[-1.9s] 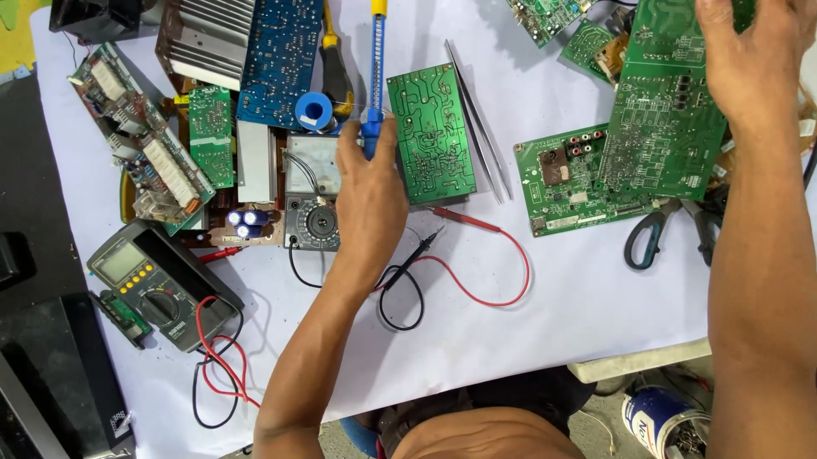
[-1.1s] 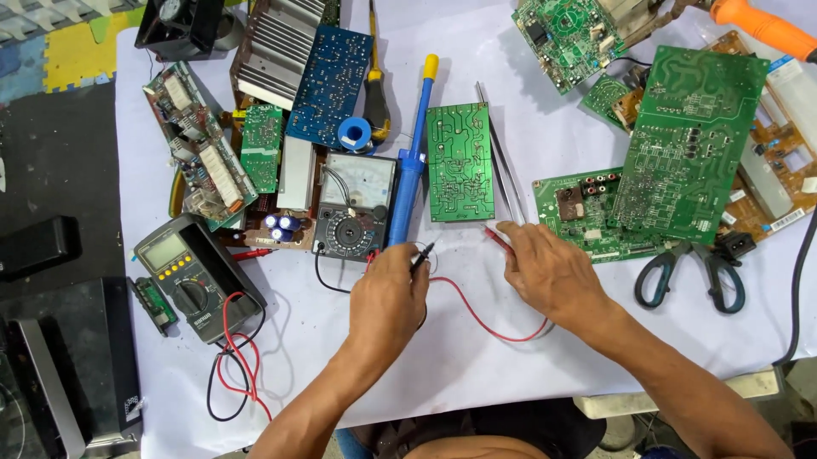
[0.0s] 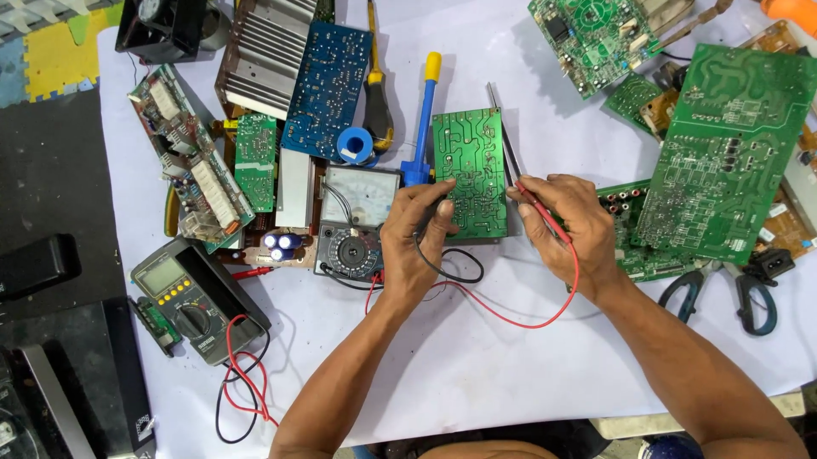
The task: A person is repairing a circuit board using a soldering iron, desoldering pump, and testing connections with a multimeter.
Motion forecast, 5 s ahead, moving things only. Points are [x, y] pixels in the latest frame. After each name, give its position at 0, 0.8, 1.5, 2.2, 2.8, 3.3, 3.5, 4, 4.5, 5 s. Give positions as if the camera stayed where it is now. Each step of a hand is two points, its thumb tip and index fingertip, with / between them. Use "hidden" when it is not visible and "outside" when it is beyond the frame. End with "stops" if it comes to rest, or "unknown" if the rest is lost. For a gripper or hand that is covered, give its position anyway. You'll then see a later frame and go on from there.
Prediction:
red multimeter probe: [540, 209] [527, 224] [528, 224] [532, 226] [526, 225] [522, 225] [523, 223] [518, 228] stops
black multimeter probe: [426, 217] [439, 229] [440, 231] [447, 232] [442, 232] stops
left hand: [447, 205]/[452, 183] [467, 219]/[476, 210] [469, 220]/[478, 211] [472, 219]/[482, 207] [469, 218]/[478, 207] stops
right hand: [524, 206]/[524, 184] [503, 217]/[504, 206] [505, 214]/[502, 204] [507, 214]/[506, 205] [504, 215]/[500, 203] [500, 219]/[497, 206] [502, 215]/[496, 201] [495, 220]/[492, 209] stops

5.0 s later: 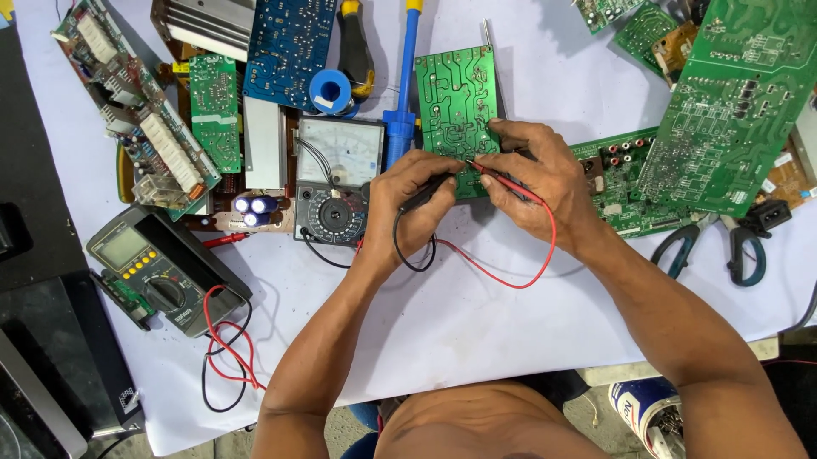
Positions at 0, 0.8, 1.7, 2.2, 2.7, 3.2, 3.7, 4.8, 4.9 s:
red multimeter probe: [508, 184] [511, 176] [526, 178] [523, 180] [523, 181] [518, 177] [518, 154] [519, 165] [512, 165]
black multimeter probe: [423, 194] [425, 194] [431, 191] [436, 195] [435, 191] [440, 188] [433, 196] [424, 199] [422, 196]
left hand: [451, 177]/[461, 164] [452, 181]/[465, 169] [461, 179]/[464, 163] [464, 182]/[468, 166] [461, 175]/[466, 160] [467, 175]/[469, 158] [451, 177]/[447, 158] stops
right hand: [484, 172]/[480, 159] [486, 169]/[482, 157] [497, 170]/[494, 159] [496, 170]/[494, 159] [497, 168]/[494, 158] [493, 166]/[492, 154] [489, 155]/[491, 148] [485, 163]/[482, 154] [483, 159]/[478, 149]

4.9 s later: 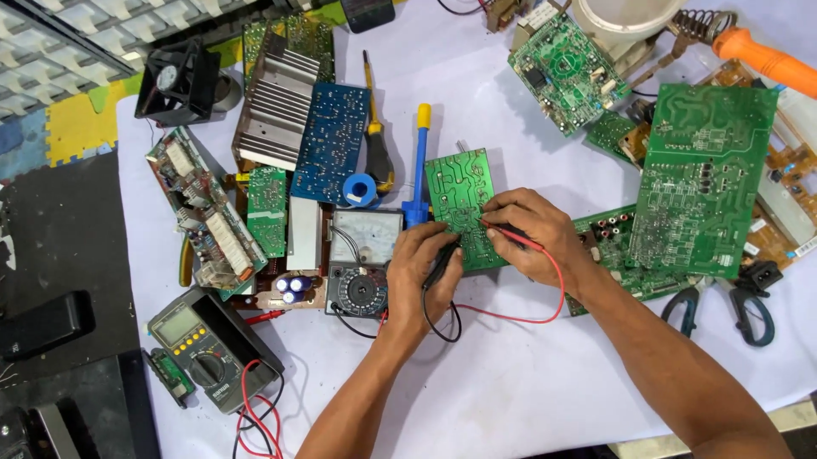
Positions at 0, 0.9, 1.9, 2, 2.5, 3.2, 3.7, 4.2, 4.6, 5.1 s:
red multimeter probe: [513, 235] [507, 232] [507, 228] [502, 230] [510, 235] [503, 244] [501, 247] [504, 244] stops
black multimeter probe: [439, 264] [437, 260] [440, 255] [441, 255] [434, 261] [422, 261] [418, 262] [417, 262] [421, 261] [427, 263]
left hand: [459, 250]/[458, 238] [455, 242]/[452, 231] [456, 236]/[453, 224] [454, 234]/[452, 222] [454, 243]/[450, 233] [448, 250]/[448, 241] [447, 256]/[448, 244] [446, 253]/[448, 243] stops
right hand: [488, 231]/[483, 223] [486, 228]/[480, 218] [486, 221]/[481, 209] [485, 222]/[480, 210] [484, 230]/[481, 218] [479, 244]/[474, 236] [476, 245]/[472, 237] [479, 243]/[475, 234] stops

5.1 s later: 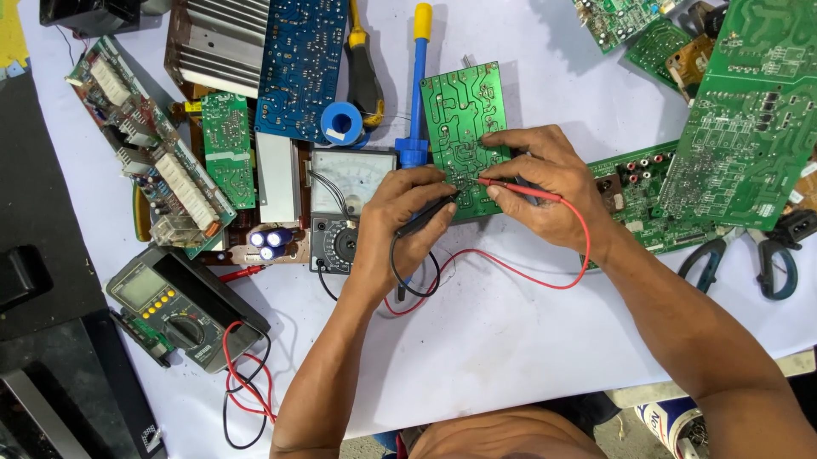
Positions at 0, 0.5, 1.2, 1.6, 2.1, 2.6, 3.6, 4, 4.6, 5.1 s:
red multimeter probe: [521, 189] [522, 189] [530, 185] [534, 185] [538, 181] [540, 184] [538, 182] [525, 208] [529, 197] [527, 188]
black multimeter probe: [423, 215] [430, 215] [429, 217] [437, 217] [434, 216] [439, 219] [437, 216] stops
right hand: [491, 188]/[485, 178] [491, 186]/[484, 174] [499, 184]/[493, 174] [501, 184]/[494, 174] [505, 183]/[498, 173] [511, 183]/[504, 174] [507, 176]/[503, 166] [495, 181]/[495, 175] stops

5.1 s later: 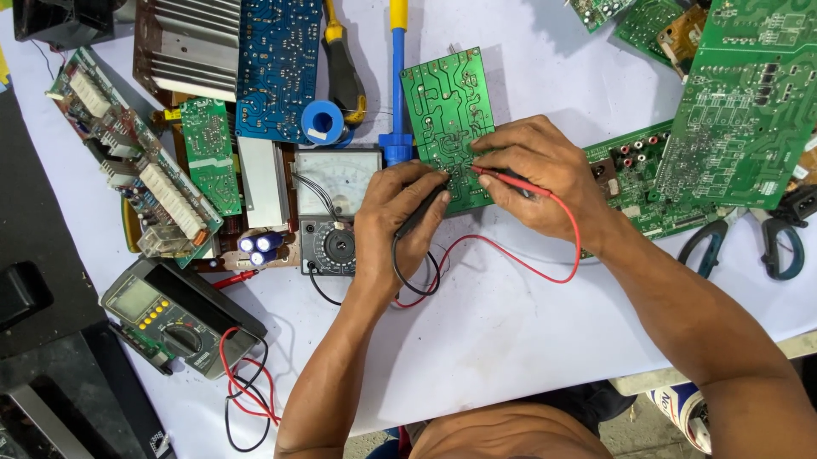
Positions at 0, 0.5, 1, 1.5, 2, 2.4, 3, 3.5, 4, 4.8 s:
red multimeter probe: [512, 181] [508, 179] [492, 185] [493, 196] [492, 199] [491, 194] [490, 200] [497, 199] stops
black multimeter probe: [420, 212] [415, 208] [410, 213] [407, 220] [405, 219] [406, 217] [409, 213] [404, 218] [405, 219] [396, 220]
left hand: [446, 193]/[446, 174] [441, 191]/[440, 174] [434, 195]/[433, 180] [433, 199]/[431, 184] [431, 200]/[432, 187] [431, 197]/[431, 184] [433, 191]/[433, 178] [436, 197]/[433, 185] [434, 197]/[434, 186] [432, 204]/[433, 193]
right hand: [477, 174]/[476, 167] [474, 173]/[472, 161] [469, 181]/[462, 167] [467, 189]/[459, 177] [466, 188]/[457, 176] [466, 185]/[457, 174] [465, 185]/[456, 169] [471, 188]/[462, 176] [473, 190]/[464, 178] [476, 193]/[468, 184]

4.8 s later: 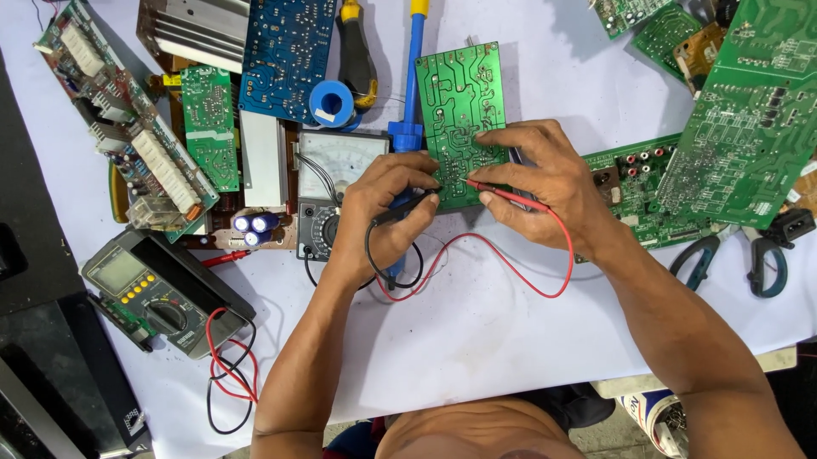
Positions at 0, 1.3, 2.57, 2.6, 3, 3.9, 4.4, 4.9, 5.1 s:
red multimeter probe: [508, 195] [502, 187] [505, 185] [504, 185] [513, 182] [526, 187] [524, 184] stops
black multimeter probe: [400, 209] [398, 206] [409, 204] [410, 205] [416, 205] [421, 206] [417, 206] [414, 206] [427, 211]
left hand: [437, 196]/[440, 185] [436, 191]/[438, 182] [444, 186]/[446, 172] [444, 186]/[446, 173] [449, 186]/[451, 169] [454, 190]/[457, 172] [451, 188]/[454, 170] [446, 187]/[440, 162] [459, 191]/[459, 175]
right hand: [482, 189]/[475, 179] [478, 185]/[470, 171] [483, 176]/[474, 164] [482, 178]/[475, 166] [486, 177]/[479, 164] [498, 180]/[494, 169] stops

